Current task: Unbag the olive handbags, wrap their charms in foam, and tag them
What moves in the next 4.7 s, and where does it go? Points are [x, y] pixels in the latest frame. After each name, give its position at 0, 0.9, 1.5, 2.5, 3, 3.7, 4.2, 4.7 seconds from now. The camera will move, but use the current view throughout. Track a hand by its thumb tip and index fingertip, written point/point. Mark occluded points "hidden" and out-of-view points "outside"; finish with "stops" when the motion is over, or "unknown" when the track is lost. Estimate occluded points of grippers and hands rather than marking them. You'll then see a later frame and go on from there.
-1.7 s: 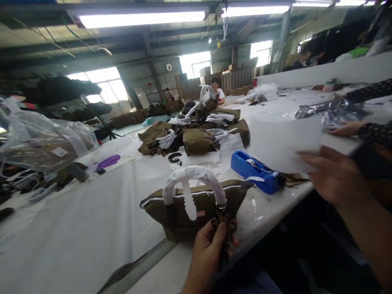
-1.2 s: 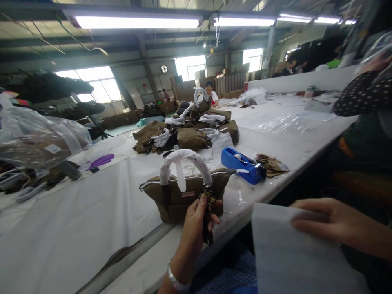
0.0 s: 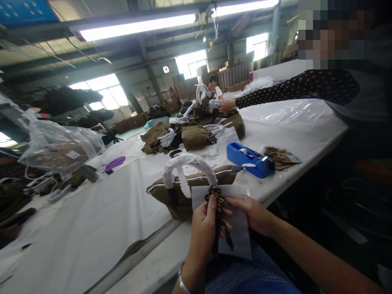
white foam sheet: [225, 220] [226, 230] [221, 220] [212, 210] [214, 205] [215, 224] [215, 219] [216, 221]
left hand: [217, 195]/[224, 207] [205, 203]/[214, 203] [216, 202]/[214, 199] [207, 213]/[202, 191] [220, 218]/[209, 194] [219, 206]/[217, 207] [219, 204]/[217, 202] [219, 205]/[216, 203]
right hand: [226, 200]/[221, 205] [218, 194]/[212, 188] [237, 191]/[226, 194] [211, 199]/[216, 207] [212, 198]/[211, 201] [248, 161]/[248, 168] [257, 151]/[258, 156] [265, 164]/[268, 169]

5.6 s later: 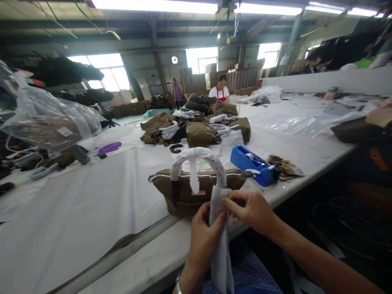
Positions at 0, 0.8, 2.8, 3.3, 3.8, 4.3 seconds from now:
white foam sheet: [220, 235] [218, 235] hidden hidden [218, 230] [224, 227]
piece of clear tape: hidden hidden hidden [276, 167] [271, 182] [226, 237]
right hand: [222, 201]/[232, 217] [231, 202]/[223, 200] [263, 161]/[263, 166] [278, 169]/[277, 171] [273, 175]/[271, 182] [229, 234]/[232, 245]

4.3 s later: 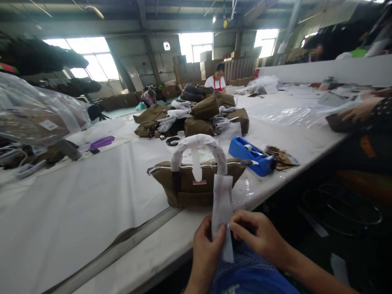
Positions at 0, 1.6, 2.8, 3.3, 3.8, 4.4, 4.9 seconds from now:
olive handbag with wrapped handles: [197, 185] [197, 184] hidden [215, 169] [215, 179] [215, 179] [214, 183]
white foam sheet: [222, 216] [245, 178] stops
brown paper hang tag: hidden hidden [280, 145] [299, 125] hidden hidden hidden
left hand: [226, 224]/[224, 219] [171, 187]/[163, 182] unknown
right hand: [231, 224]/[234, 233] [234, 187]/[232, 172] [278, 145]/[274, 146] [288, 125]/[286, 128] [299, 198]/[280, 189] [235, 222]/[224, 204] [220, 171]/[219, 174]

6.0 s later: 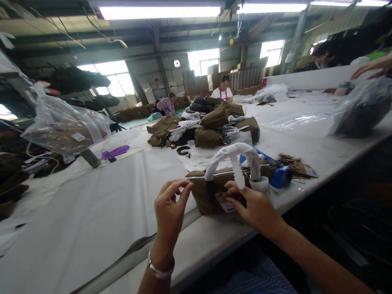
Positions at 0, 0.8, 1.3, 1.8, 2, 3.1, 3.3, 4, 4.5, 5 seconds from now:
brown paper hang tag: [225, 203] [224, 201] [223, 200] [219, 201] [219, 200] [217, 200] stops
left hand: [192, 185]/[191, 186] [214, 188]/[215, 189] [213, 190]/[217, 186] [218, 191]/[220, 191] [217, 190]/[219, 191] [215, 191]/[217, 192] [216, 192]/[217, 193] stops
right hand: [232, 198]/[225, 187] [219, 194]/[216, 192] [223, 186]/[221, 189] [223, 183]/[224, 191] [223, 183]/[222, 188] [218, 189]/[219, 186] [217, 190]/[219, 187] [218, 190]/[218, 188] [218, 190]/[218, 189] [218, 191]/[217, 192]

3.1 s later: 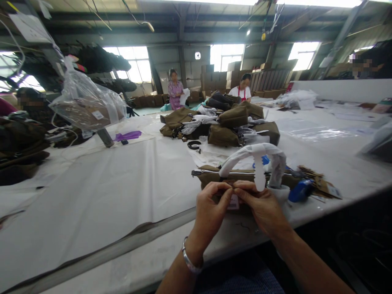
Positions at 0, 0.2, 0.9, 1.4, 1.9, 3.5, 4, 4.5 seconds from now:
olive handbag with wrapped handles: [241, 189] [241, 189] [241, 189] [241, 189] [241, 189] [324, 133] [313, 147] [313, 147]
olive handbag with wrapped handles: [223, 136] [223, 136] [223, 136] [223, 136] [223, 136] [223, 136] [225, 136] [217, 129]
brown paper hang tag: [233, 201] [233, 201] [232, 202] [232, 202] [232, 204] [331, 117] hidden hidden
left hand: [231, 191]/[233, 192] [232, 192]/[234, 193] [229, 192]/[231, 194] [230, 192]/[232, 194] [230, 193]/[232, 195] [318, 125]/[321, 125] [224, 124]/[223, 123] [223, 130]/[223, 119]

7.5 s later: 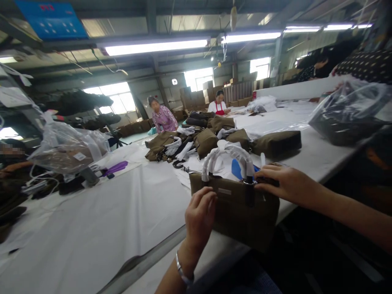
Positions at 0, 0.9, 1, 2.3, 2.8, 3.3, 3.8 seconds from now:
olive handbag with wrapped handles: [236, 211] [234, 211] [236, 211] [231, 207] [231, 207] [202, 203] [190, 190]
left hand: [214, 198]/[217, 195] [182, 191]/[190, 200] [195, 194]/[204, 197] [245, 201]/[245, 201] [246, 206]/[245, 202] [226, 202]/[229, 205] [211, 176]/[214, 183]
right hand: [256, 186]/[253, 181] [254, 195]/[254, 191] [253, 196]/[254, 191] [256, 217]/[255, 206] [273, 222]/[269, 214] [244, 193]/[240, 182] [239, 146]/[241, 145]

